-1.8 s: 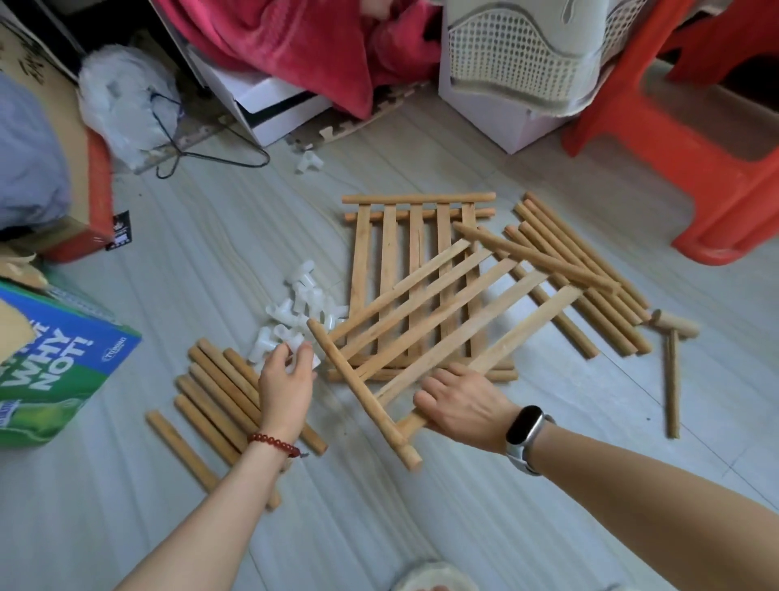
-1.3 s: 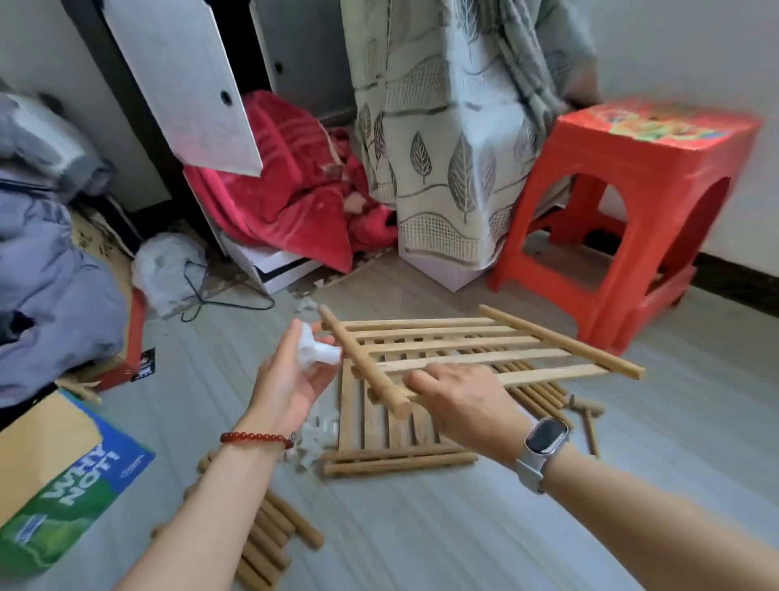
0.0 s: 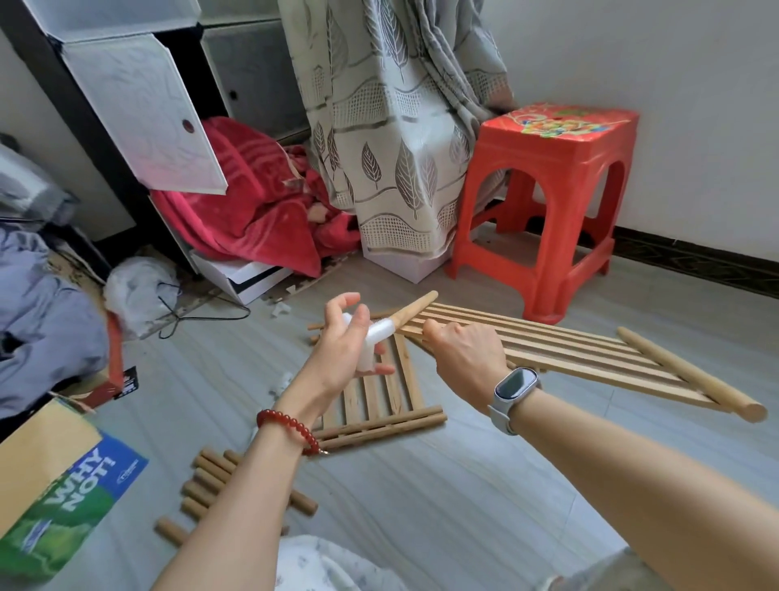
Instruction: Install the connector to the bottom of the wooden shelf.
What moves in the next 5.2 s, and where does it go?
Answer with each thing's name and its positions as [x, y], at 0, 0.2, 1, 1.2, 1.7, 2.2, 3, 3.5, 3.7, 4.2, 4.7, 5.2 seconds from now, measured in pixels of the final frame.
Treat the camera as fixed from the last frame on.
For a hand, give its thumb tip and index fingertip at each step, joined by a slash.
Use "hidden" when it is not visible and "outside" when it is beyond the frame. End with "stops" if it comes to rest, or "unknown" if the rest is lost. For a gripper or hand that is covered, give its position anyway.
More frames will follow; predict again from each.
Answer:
slatted wooden shelf panel: [560, 351] [568, 351] [581, 386] [589, 378] [540, 375] [478, 396] [477, 354] [423, 401] [407, 416] [402, 421] stops
white plastic corner connector: [371, 335] [371, 339] [385, 315] [392, 343] [375, 321] [372, 350] [375, 376] [343, 486] [343, 520] [348, 527] [348, 527] hidden
white plastic corner connector: hidden hidden hidden hidden hidden hidden hidden hidden hidden [287, 428] [417, 409] [500, 464]
left hand: [367, 302]/[366, 295] [356, 294]/[363, 323] [385, 304]/[371, 279] [388, 324]/[390, 299] [382, 296]/[399, 318] [383, 337]/[390, 337] [404, 395]/[380, 323] [290, 458]/[282, 436] [283, 451]/[286, 424] [285, 432]/[288, 428] [418, 405]/[414, 393] [486, 459]/[489, 433]
right hand: [447, 326]/[436, 334] [440, 334]/[430, 341] [433, 343]/[427, 343] [435, 355]/[437, 363] [422, 342]/[417, 344] [397, 375]/[407, 374] [417, 382]/[416, 387] [374, 457]/[367, 457] [370, 481]/[363, 480] [383, 459]/[376, 457] [426, 408]/[425, 407] [501, 467]/[500, 484]

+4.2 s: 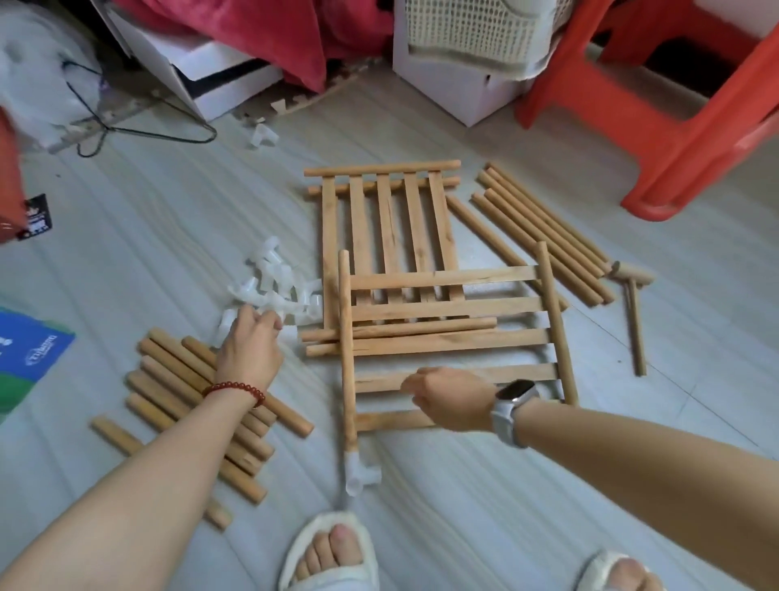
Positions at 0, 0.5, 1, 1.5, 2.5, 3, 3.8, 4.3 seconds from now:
slatted wooden shelf panel: [453, 344] [453, 344] [453, 344] [468, 349] [467, 359] [559, 324] [652, 471] [637, 497]
white plastic corner connector: [358, 474] [358, 474] hidden hidden hidden [353, 255] [436, 269] [425, 295]
white plastic corner connector: [270, 324] [488, 341] [579, 421] [608, 461] [625, 440] outside outside outside
left hand: [267, 331]/[272, 324] [492, 336]/[489, 316] [565, 414]/[572, 377] [498, 412]/[510, 399] [505, 418]/[522, 405] [599, 338]/[648, 320] [719, 444]/[685, 432] [712, 459]/[682, 447]
right hand: [413, 392]/[400, 382] [504, 342]/[496, 335] [583, 426]/[577, 448] [601, 463]/[603, 464] [616, 437]/[615, 420] outside outside outside

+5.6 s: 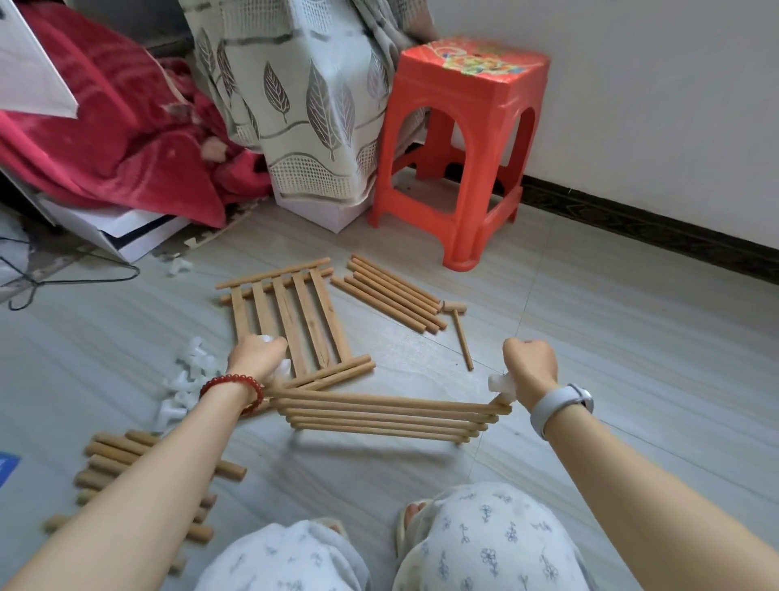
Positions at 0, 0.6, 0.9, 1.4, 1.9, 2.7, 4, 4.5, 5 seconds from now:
slatted wooden shelf panel: [387, 417] [363, 310] [356, 363] [357, 378] [349, 369] [363, 383] [379, 406] stops
white plastic corner connector: [278, 362] [261, 343] [284, 453] [288, 440] [288, 440] [288, 440] [288, 440] [288, 440] hidden
white plastic corner connector: [503, 385] [470, 353] [455, 420] [441, 443] [441, 443] [456, 450] hidden hidden hidden
white plastic corner connector: hidden hidden hidden [222, 383] [276, 360] [332, 310] [314, 334] [309, 339] [309, 339]
white plastic corner connector: hidden hidden hidden hidden hidden hidden hidden [187, 378] [370, 316]
left hand: [276, 344]/[268, 349] [277, 322]/[277, 330] [282, 417]/[274, 401] [239, 386]/[227, 382] [280, 369]/[267, 364] [293, 332]/[291, 325] [313, 352]/[314, 344] [207, 375]/[201, 374] [364, 320]/[355, 295]
right hand: [513, 352]/[507, 357] [469, 339]/[467, 342] [450, 395]/[447, 391] [409, 371]/[411, 362] [300, 354]/[299, 355] [340, 317]/[337, 305] [324, 334]/[311, 330] [336, 333]/[326, 325] [370, 310]/[365, 312]

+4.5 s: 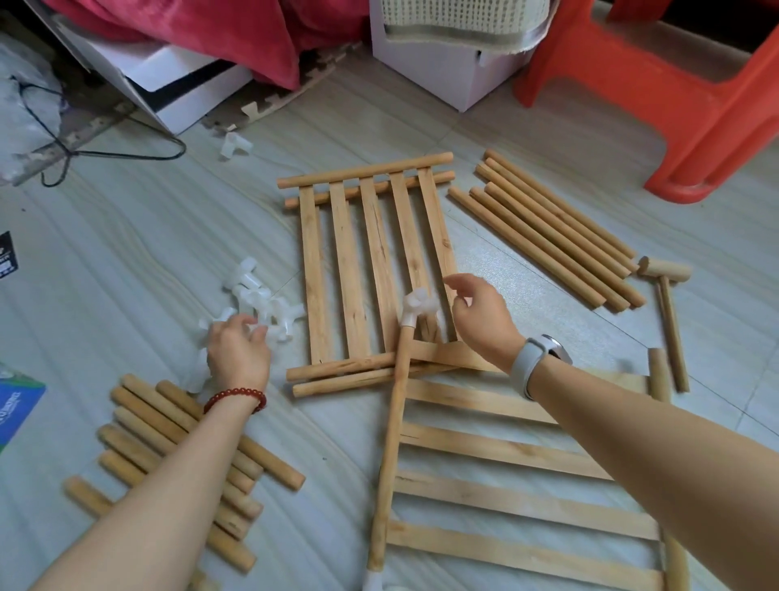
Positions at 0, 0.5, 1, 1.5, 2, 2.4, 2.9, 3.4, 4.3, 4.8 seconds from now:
slatted wooden shelf panel: [526, 457] [526, 457] [526, 455] [549, 435] [551, 440] [550, 442] [653, 383] outside hidden outside
white plastic corner connector: hidden hidden hidden hidden hidden hidden [668, 529] [685, 552] outside [746, 564]
white plastic corner connector: [417, 306] [417, 306] [400, 302] [417, 271] [419, 274] [424, 270] [413, 193] [451, 217] [396, 270] [429, 267]
white plastic corner connector: [231, 327] [561, 288] [713, 328] [760, 316] [772, 316] outside outside outside hidden outside
left hand: [259, 326]/[251, 321] [536, 295]/[525, 241] [590, 372]/[590, 371] [622, 354]/[633, 351] [627, 362]/[640, 350] [631, 363]/[643, 352] [738, 295]/[752, 271] [687, 272]/[634, 229] [366, 261]/[420, 240] [392, 239]/[443, 247]
right hand: [461, 296]/[443, 277] [550, 277]/[537, 277] [702, 329]/[691, 312] [738, 283]/[709, 299] [718, 314]/[710, 303] [723, 325]/[711, 308] outside outside outside outside

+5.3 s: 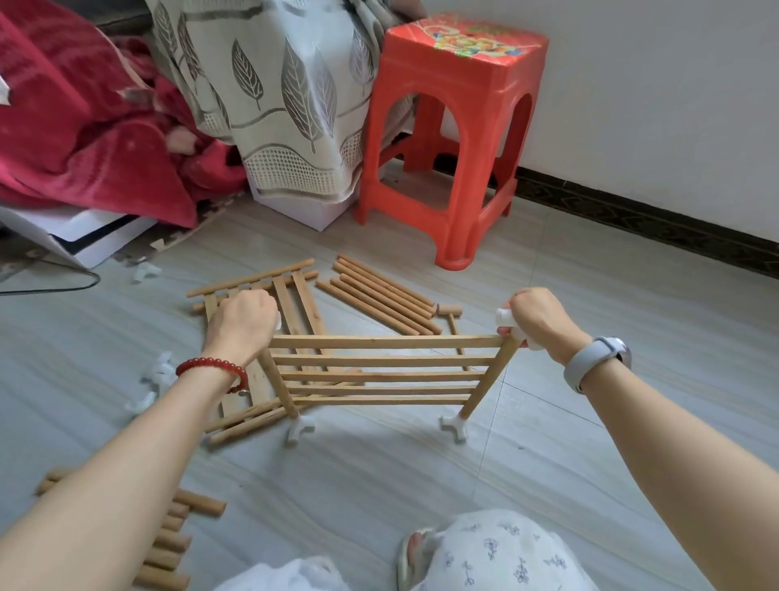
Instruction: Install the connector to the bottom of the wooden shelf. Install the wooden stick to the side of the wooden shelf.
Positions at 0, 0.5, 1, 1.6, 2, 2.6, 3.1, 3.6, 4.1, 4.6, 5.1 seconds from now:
slatted wooden shelf panel: [383, 374] [385, 390] [387, 386] [482, 422] [468, 444] [467, 446] [467, 446] [474, 451] [515, 386] [508, 453] [474, 446]
white plastic corner connector: [298, 429] [296, 443] [298, 445] hidden hidden hidden hidden hidden [417, 414] [396, 436] [372, 463]
white plastic corner connector: [275, 320] [267, 337] [291, 327] [407, 322] [405, 357] [398, 363] [395, 362] [404, 365] [448, 294] [410, 335] [370, 337]
white plastic corner connector: [510, 322] [502, 327] hidden hidden hidden [527, 364] [527, 364] [544, 366] [671, 362] [662, 374] [650, 389]
round wooden stick: [368, 308] [368, 308] [368, 308] [368, 308] [368, 308] [364, 308] [400, 314] [488, 306] [541, 294] [547, 338] [533, 355]
left hand: [252, 299]/[267, 322] [249, 311]/[261, 323] [290, 333]/[290, 324] [401, 319]/[409, 310] [403, 353]/[404, 349] [353, 350]/[352, 339] [390, 358]/[384, 345] [406, 349]/[407, 353] [448, 284]/[469, 281] [410, 328]/[431, 321] [365, 332]/[387, 327]
right hand: [513, 306]/[504, 313] [523, 306]/[512, 316] [505, 324]/[512, 316] [582, 345]/[573, 335] [536, 375]/[530, 369] [411, 329]/[404, 323] [434, 355]/[437, 357] [477, 353]/[474, 334] [532, 307]/[527, 291] [535, 338]/[532, 329] [495, 347]/[494, 339]

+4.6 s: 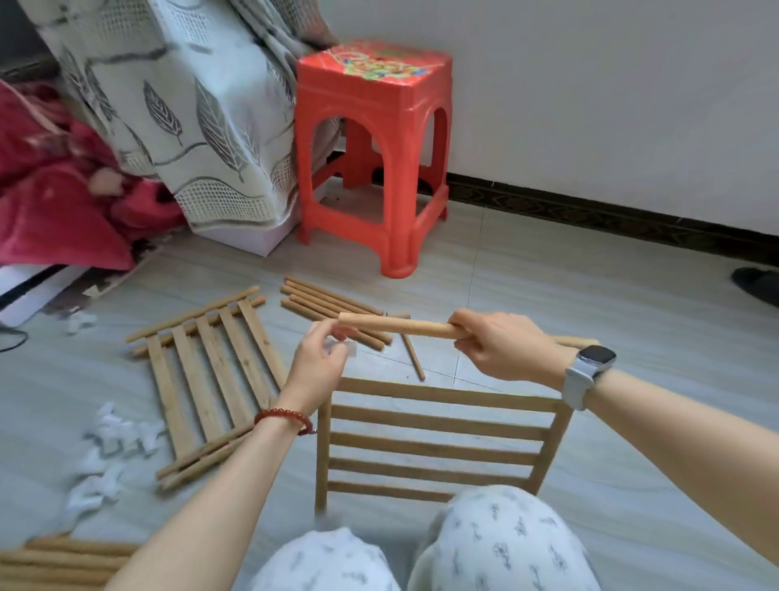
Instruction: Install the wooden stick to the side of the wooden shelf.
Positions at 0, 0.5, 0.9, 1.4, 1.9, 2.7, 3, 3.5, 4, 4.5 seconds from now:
slatted wooden shelf panel: [436, 445] [403, 444] [397, 439] [387, 446] [404, 445] [412, 450] [419, 442] [416, 448] [429, 448] [423, 444]
white plastic corner connector: [338, 447] [314, 478] [291, 506] [296, 511] [308, 515] [339, 509] hidden hidden hidden hidden
white plastic corner connector: [342, 347] [303, 355] [297, 363] [285, 386] [277, 400] [262, 423] [264, 421] [266, 408] stops
white plastic corner connector: [565, 349] [549, 364] [565, 392] [553, 397] [543, 389] [533, 380] [532, 381] [591, 295] [558, 368] [545, 359]
round wooden stick: [465, 331] [454, 348] [440, 352] [425, 374] [415, 368] [404, 387] [398, 392] [405, 390] [411, 381] [402, 378]
left hand: [340, 341]/[357, 331] [296, 350]/[316, 343] [280, 355]/[304, 341] [270, 337]/[303, 354] [317, 354]/[307, 390] [460, 386]/[447, 376] [465, 391]/[459, 388] [484, 387]/[468, 385] [509, 382]/[487, 377] [506, 372]/[485, 371]
right hand: [453, 333]/[452, 325] [416, 347]/[417, 339] [404, 357]/[405, 350] [377, 387]/[388, 383] [478, 349]/[479, 315] [535, 377]/[555, 369] [548, 379]/[551, 368] [592, 306]/[593, 304] [582, 385]/[571, 374] [557, 373]/[555, 369]

